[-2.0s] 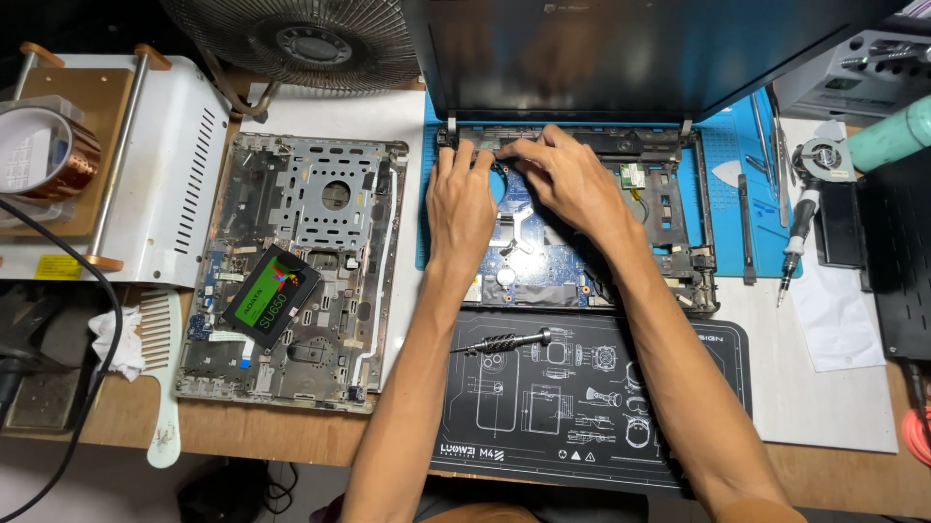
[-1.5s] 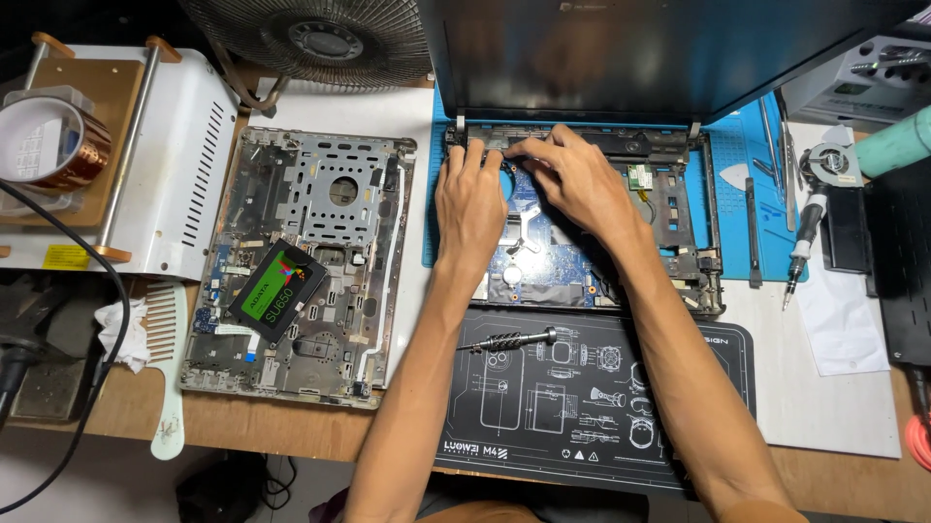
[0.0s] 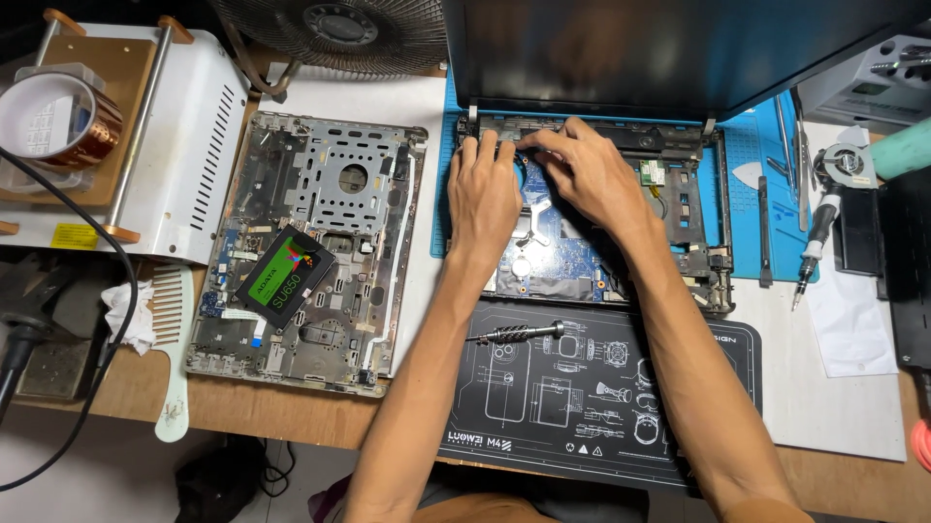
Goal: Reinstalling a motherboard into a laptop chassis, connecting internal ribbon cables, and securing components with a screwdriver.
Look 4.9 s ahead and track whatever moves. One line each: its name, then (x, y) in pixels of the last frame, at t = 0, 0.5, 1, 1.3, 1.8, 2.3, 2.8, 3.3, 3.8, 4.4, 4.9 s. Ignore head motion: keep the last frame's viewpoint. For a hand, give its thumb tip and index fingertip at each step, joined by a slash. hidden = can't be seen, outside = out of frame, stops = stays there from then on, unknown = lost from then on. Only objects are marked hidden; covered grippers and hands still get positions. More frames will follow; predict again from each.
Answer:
left hand: (503, 169)/(509, 152) (505, 172)/(510, 152) (503, 173)/(510, 156) (502, 171)/(507, 158) (498, 170)/(505, 159) (496, 167)/(504, 160) (495, 169)/(506, 152) (510, 175)/(508, 158) (566, 189)/(571, 184) (592, 209)/(591, 210) (512, 235)/(522, 226)
right hand: (543, 157)/(524, 149) (540, 159)/(525, 150) (538, 160)/(522, 149) (541, 159)/(522, 147) (541, 160)/(523, 148) (543, 158)/(525, 147) (544, 161)/(526, 150) (548, 170)/(542, 160) (703, 209)/(700, 206) (644, 190)/(668, 175) (639, 182)/(661, 176)

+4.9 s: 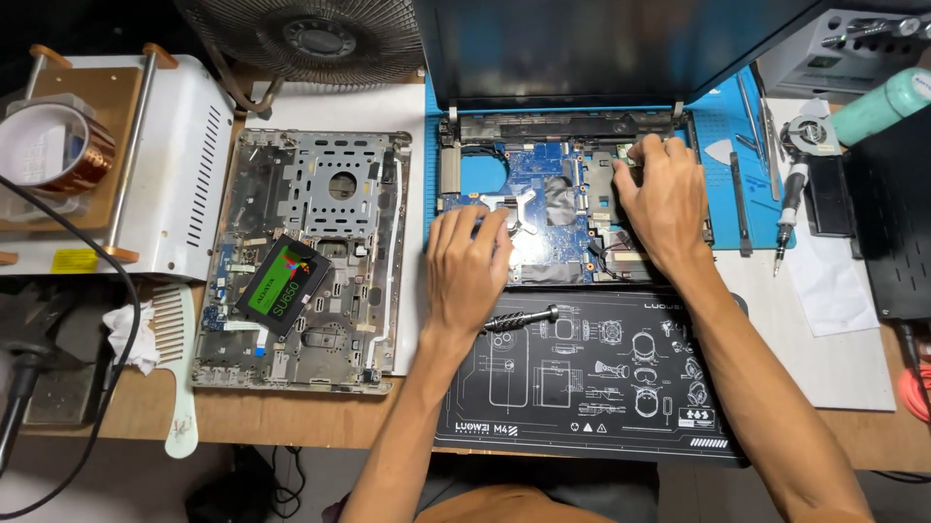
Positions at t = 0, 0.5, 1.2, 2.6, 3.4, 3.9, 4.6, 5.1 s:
black and silver precision screwdriver: (516, 320) (516, 320) (516, 320) (516, 320) (516, 316) (535, 281) (548, 276) (549, 279)
small wireless card with yellow label and antenna wires: (627, 153) (575, 159) (503, 252) (474, 268) (475, 249) stops
left hand: (499, 225)/(507, 216) (464, 258)/(474, 235) (446, 270)/(459, 238) (451, 271)/(464, 249) (450, 269)/(465, 243) (475, 271)/(493, 247) (505, 274)/(516, 261) (511, 273)/(516, 270)
right hand: (616, 167)/(636, 160) (581, 180)/(588, 167) (488, 255)/(483, 242) (490, 254)/(479, 249) (522, 321)/(525, 307) (547, 294)/(549, 278) (560, 283)/(561, 272) (551, 288)/(559, 275)

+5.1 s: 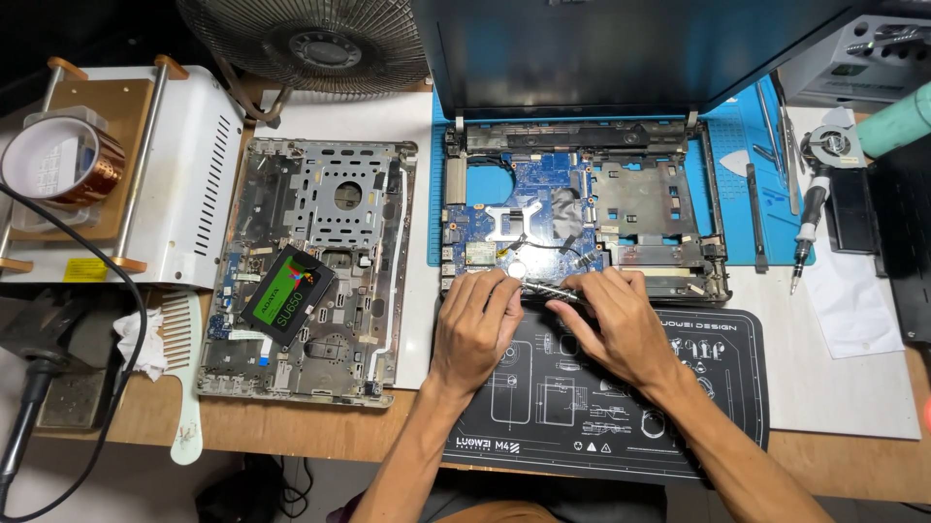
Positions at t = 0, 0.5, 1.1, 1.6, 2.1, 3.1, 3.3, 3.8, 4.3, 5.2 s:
black and silver precision screwdriver: (554, 292) (555, 291) (559, 292) (561, 294) (576, 288) (469, 185) (448, 189) (443, 195) (443, 202) (443, 214)
left hand: (514, 288)/(519, 285) (505, 287)/(512, 284) (491, 282)/(503, 281) (494, 287)/(509, 286) (474, 285)/(497, 261) (449, 286)/(472, 276) stops
right hand: (556, 303)/(564, 289) (560, 301)/(567, 288) (564, 302)/(568, 289) (570, 299)/(569, 294) (574, 298)/(579, 279) (468, 203)/(462, 172) (458, 202)/(462, 154) (454, 208)/(456, 176) (448, 213)/(450, 182) (443, 223)/(443, 192)

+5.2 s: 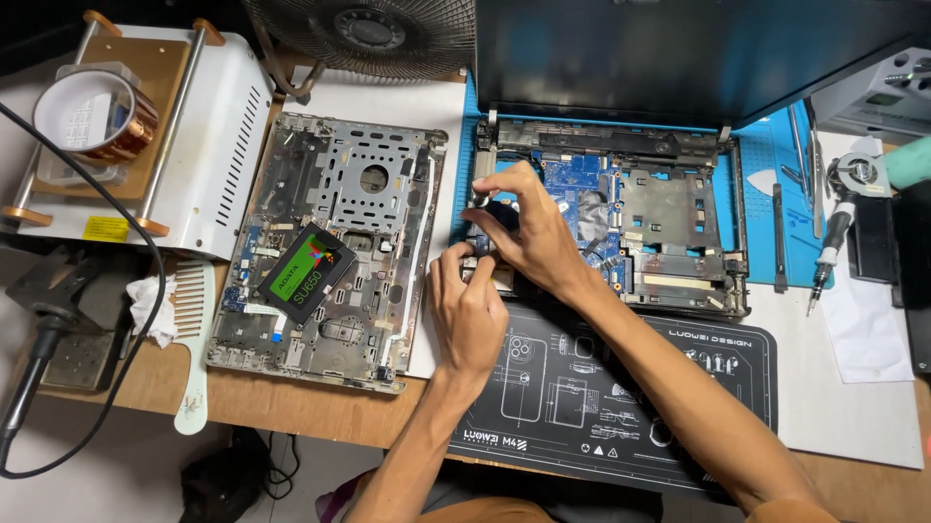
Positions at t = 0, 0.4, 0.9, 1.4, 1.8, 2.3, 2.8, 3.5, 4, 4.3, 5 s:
left hand: (474, 278)/(496, 266) (473, 280)/(496, 266) (475, 278)/(493, 265) (475, 276)/(491, 263) (473, 272)/(489, 262) (474, 271)/(490, 260) (475, 253)/(466, 236) (480, 257)/(477, 249) (485, 259)/(477, 252) (484, 259)/(474, 255) (465, 257)/(467, 257)
right hand: (475, 213)/(481, 182) (487, 202)/(485, 164) (473, 213)/(477, 179) (474, 210)/(480, 174) (474, 212)/(477, 176) (475, 210)/(473, 174) (478, 218)/(484, 187) (478, 240)/(481, 207) (474, 239)/(492, 204) stops

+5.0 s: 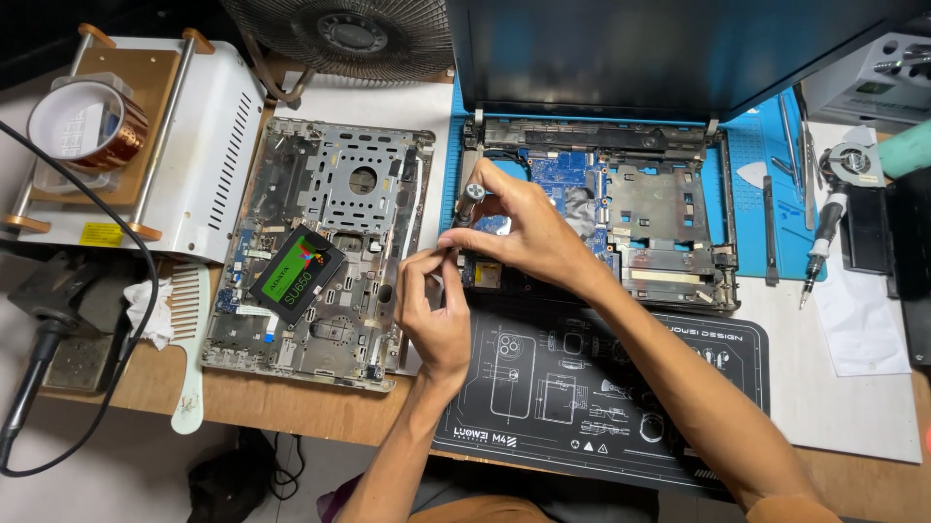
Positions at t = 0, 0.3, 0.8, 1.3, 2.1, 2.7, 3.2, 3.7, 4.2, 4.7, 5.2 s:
black and silver precision screwdriver: (464, 215) (465, 209) (461, 210) (473, 193) (475, 191) (501, 187) (492, 208) (489, 211) (488, 213) (478, 229) (480, 231)
left hand: (448, 255)/(450, 255) (441, 257)/(446, 257) (444, 254)/(447, 253) (442, 255)/(439, 248) (438, 257)/(442, 254) (481, 259)/(415, 222) (466, 264)/(427, 217) (453, 272)/(429, 218) (447, 278)/(433, 217) (448, 279)/(442, 221) (449, 278)/(443, 220)
right hand: (450, 238)/(469, 208) (439, 235)/(463, 201) (449, 234)/(470, 207) (453, 217)/(467, 186) (459, 220)/(475, 183) (492, 205)/(533, 146) (490, 225)/(512, 185) (487, 226)/(502, 188) (488, 228)/(501, 191) (481, 242)/(486, 212) (478, 246)/(491, 218)

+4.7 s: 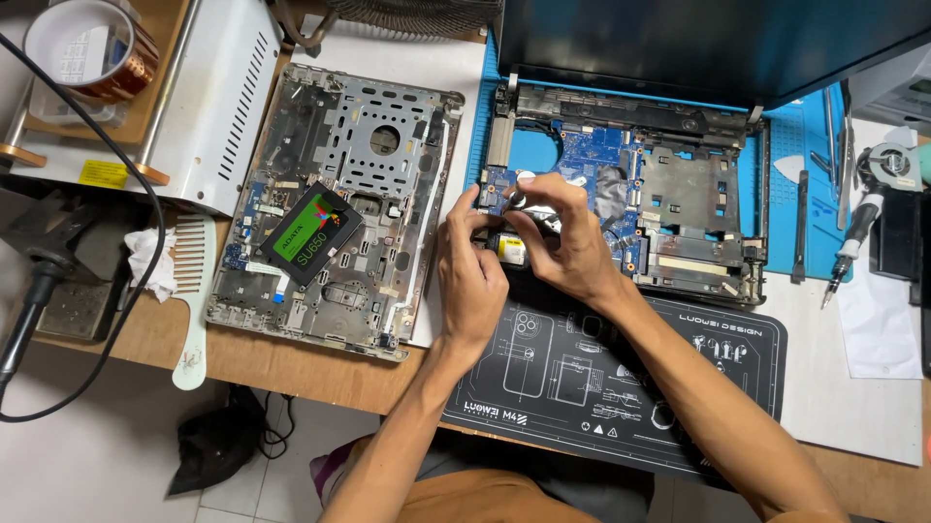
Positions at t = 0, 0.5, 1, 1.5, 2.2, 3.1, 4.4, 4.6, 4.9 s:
right hand: (514, 214)/(527, 182) (510, 218)/(531, 190) (505, 221)/(516, 196) (507, 223)/(524, 201) (507, 216)/(511, 182) (505, 226)/(516, 203) (501, 230)/(517, 199) (503, 222)/(506, 186) (504, 222)/(504, 187)

